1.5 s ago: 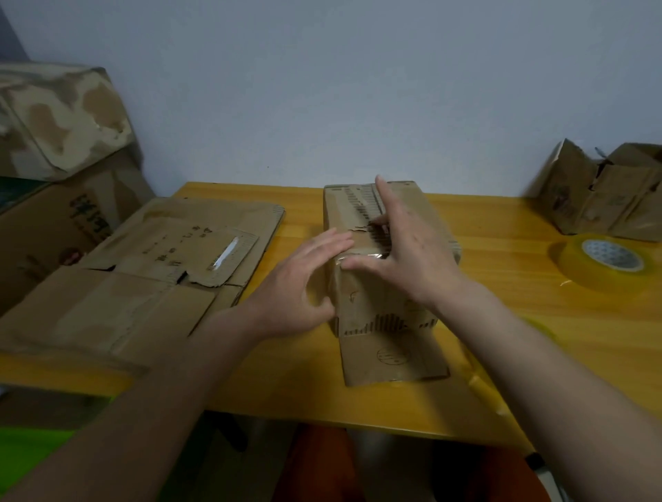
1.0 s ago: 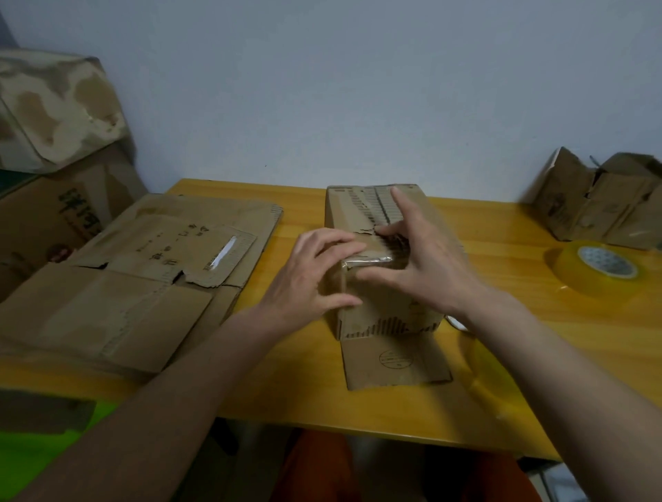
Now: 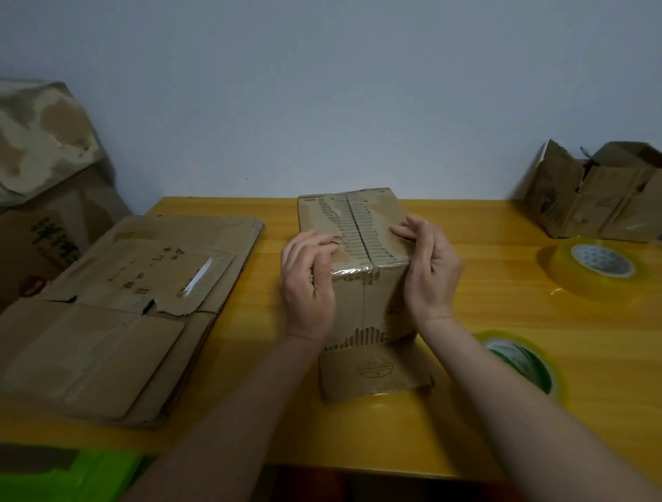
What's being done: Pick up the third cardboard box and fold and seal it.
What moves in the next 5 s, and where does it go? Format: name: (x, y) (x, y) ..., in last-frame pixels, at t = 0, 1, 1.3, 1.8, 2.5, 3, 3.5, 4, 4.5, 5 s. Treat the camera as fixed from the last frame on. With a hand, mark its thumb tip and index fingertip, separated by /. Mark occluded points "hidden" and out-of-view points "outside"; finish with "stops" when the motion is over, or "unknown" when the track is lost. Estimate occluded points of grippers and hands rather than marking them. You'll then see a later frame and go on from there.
small cardboard box with red print: (359, 271) (372, 250) (347, 263) (383, 269) (371, 273) stops
left hand: (322, 241)/(337, 245) (364, 268)/(389, 220) (340, 237)/(338, 233) (362, 279)/(372, 247) (335, 280)/(349, 253) (333, 278)/(350, 246) (335, 279)/(349, 244) (374, 299)/(388, 254) (484, 343)/(494, 304) (475, 330)/(487, 291)
right hand: (422, 225)/(407, 217) (454, 310)/(465, 305) (434, 260)/(431, 236) (425, 264)/(397, 241) (404, 278)/(377, 249) (433, 266)/(409, 243) (446, 269)/(425, 242) (482, 306)/(481, 287) (518, 317)/(518, 314) (507, 310)/(520, 325)

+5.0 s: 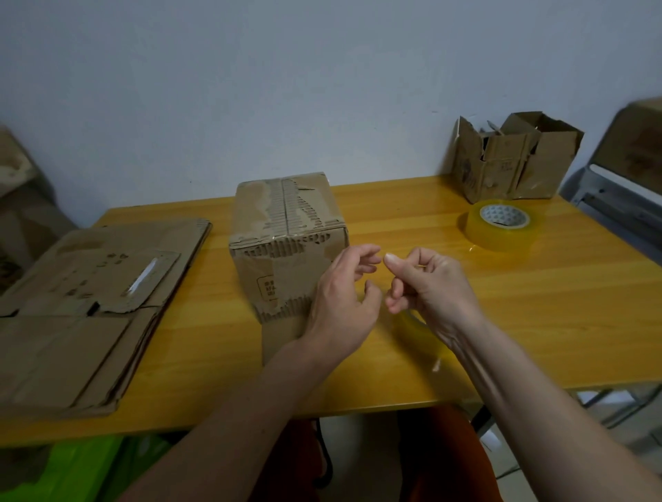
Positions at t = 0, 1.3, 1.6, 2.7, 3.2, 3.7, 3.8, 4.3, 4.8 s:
left hand: (370, 280)/(377, 247) (295, 255)/(309, 226) (314, 246)/(329, 208) (315, 232)/(318, 222) (314, 230)/(312, 224) (332, 230)/(342, 170) (331, 229)/(349, 171) (379, 313)/(384, 280) (393, 326)/(399, 288)
right hand: (386, 257)/(402, 270) (361, 244)/(329, 206) (381, 242)/(334, 202) (404, 272)/(397, 256) (403, 276)/(397, 265) (385, 273)/(378, 255) (387, 271)/(379, 255) (406, 312)/(419, 323) (410, 333)/(412, 307)

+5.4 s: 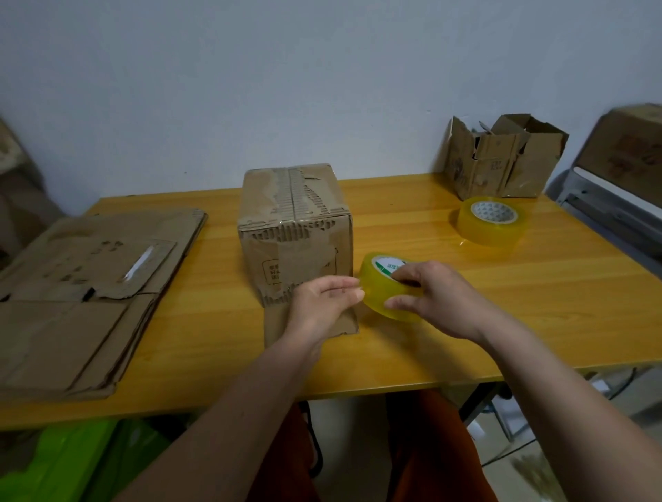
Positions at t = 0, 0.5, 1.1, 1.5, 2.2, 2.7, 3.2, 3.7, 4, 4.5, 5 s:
small cardboard box with red print: (296, 237) (296, 237) (296, 237) (296, 237) (296, 237) (296, 237) (296, 237) (296, 237) (296, 237) (296, 233) (270, 228)
yellowish tape roll with green core: (393, 286) (374, 290) (382, 273) (376, 271) (403, 262) (396, 241) (408, 237) (384, 229) (382, 233) (379, 239) (327, 255)
left hand: (365, 292)/(360, 282) (330, 263)/(330, 263) (337, 270)/(338, 275) (332, 283)/(332, 283) (305, 270)/(295, 273) (256, 258)/(245, 260) (225, 244)/(211, 237) (234, 241)/(228, 241) (241, 241)/(241, 242) (249, 251)/(259, 269) (287, 201)/(272, 214)
right hand: (380, 300)/(382, 276) (370, 329)/(383, 244) (396, 294)/(403, 250) (398, 289)/(394, 244) (421, 258)/(431, 217) (419, 253)/(413, 206) (441, 243)/(417, 188) (412, 224)/(382, 181) (409, 229)/(383, 187) (406, 232)/(384, 191) (330, 256)/(325, 206)

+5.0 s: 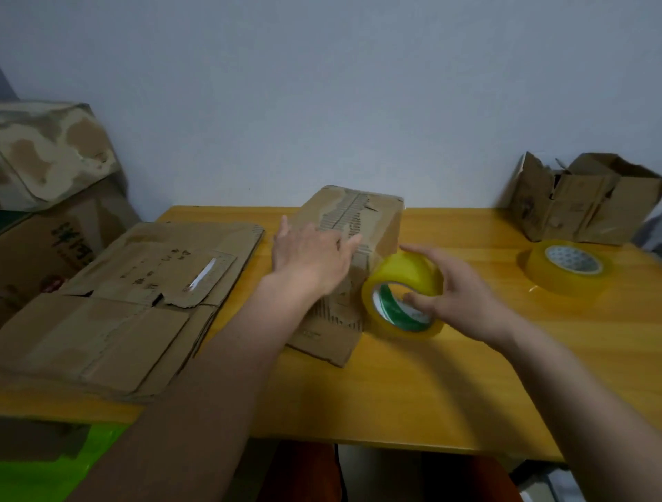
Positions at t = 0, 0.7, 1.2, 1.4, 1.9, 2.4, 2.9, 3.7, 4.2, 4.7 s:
small cardboard box with red print: (341, 259) (390, 247) (405, 246) (406, 247) (401, 244) (403, 244) (395, 247) stops
yellowish tape roll with green core: (403, 296) (389, 328) (374, 325) (374, 325) (374, 325) (375, 331) (362, 332) (357, 338) (377, 339) (407, 351)
small white box cutter: (479, 320) (479, 320) (475, 322) (426, 283) (378, 261) (376, 270) (422, 308) hidden hidden hidden
left hand: (359, 232)/(338, 242) (378, 260)/(361, 221) (380, 283)/(373, 228) (379, 285)/(376, 227) (362, 286)/(344, 270) (345, 273)/(353, 279) (342, 272)/(348, 278) (336, 284)/(299, 254) (330, 303)/(302, 281) (404, 305)/(391, 295)
right hand: (400, 294)/(398, 242) (382, 302)/(379, 277) (468, 326)/(475, 322) (419, 293)/(412, 278) (385, 265)/(372, 250) (396, 284)/(387, 268) (426, 311)/(419, 303) (365, 297)/(369, 301) (386, 293)/(387, 304) (417, 307)/(420, 317)

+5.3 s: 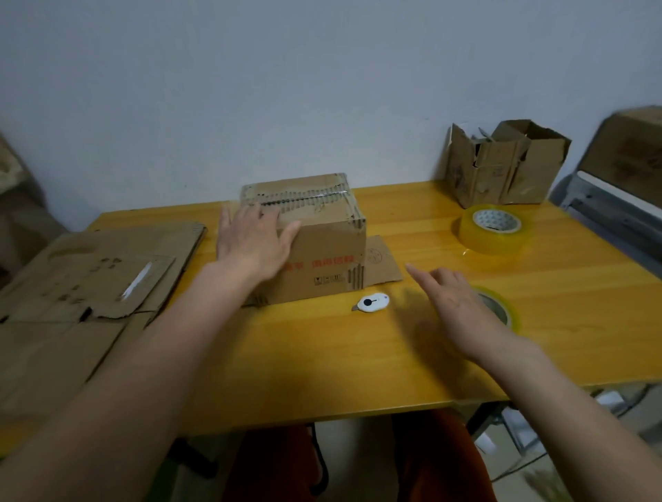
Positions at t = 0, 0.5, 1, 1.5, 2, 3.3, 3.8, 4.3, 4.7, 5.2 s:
small cardboard box with red print: (304, 238) (270, 262) (261, 264) (255, 265) (254, 268) (259, 261) (272, 248) (262, 252) (230, 249) (210, 225)
left hand: (298, 219)/(276, 213) (253, 193)/(260, 208) (230, 229)/(264, 234) (220, 240)/(263, 246) (200, 252)/(255, 239) (254, 233)/(256, 257) (284, 262)/(263, 249) (300, 255)/(281, 205) (239, 240)/(215, 201) (230, 257)/(188, 226)
right hand: (420, 314)/(404, 256) (338, 184)/(332, 196) (329, 204)/(303, 210) (306, 282)/(299, 231) (240, 279)/(291, 231) (304, 229)/(305, 218) (315, 260)/(336, 224) (341, 269)/(349, 297) (327, 303)/(316, 296) (294, 217)/(280, 215)

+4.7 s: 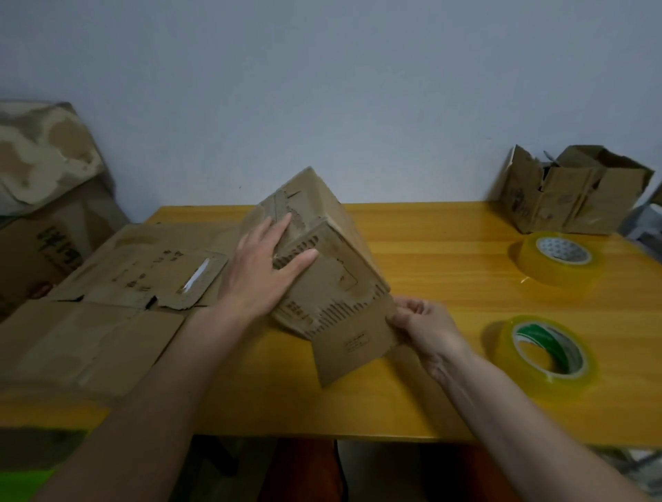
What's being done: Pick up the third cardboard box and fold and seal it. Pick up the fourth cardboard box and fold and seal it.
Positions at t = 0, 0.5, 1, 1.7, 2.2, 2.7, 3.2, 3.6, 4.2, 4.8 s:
small cardboard box with red print: (316, 259) (306, 234) (305, 262) (403, 232) (479, 189) (482, 177) (409, 191) stops
flattened cardboard box with white label strip: (122, 307) (122, 307) (122, 307) (122, 307) (122, 307) (122, 307) (122, 307) (122, 307) (153, 309) (244, 281)
left hand: (315, 249)/(288, 208) (301, 264)/(261, 230) (272, 259)/(200, 248) (364, 245)/(326, 207) (441, 210)/(422, 167) (438, 205)/(420, 169) (299, 288)/(278, 249) (168, 354)/(129, 323) (119, 378)/(123, 333) (239, 312)/(245, 293)
right hand: (387, 319)/(375, 311) (375, 232)/(356, 228) (400, 263)/(394, 245) (443, 235)/(458, 196) (518, 194)/(528, 185) (520, 196)/(529, 175) (345, 279)/(341, 260) (214, 332)/(200, 306) (217, 350)/(186, 332) (265, 263)/(245, 263)

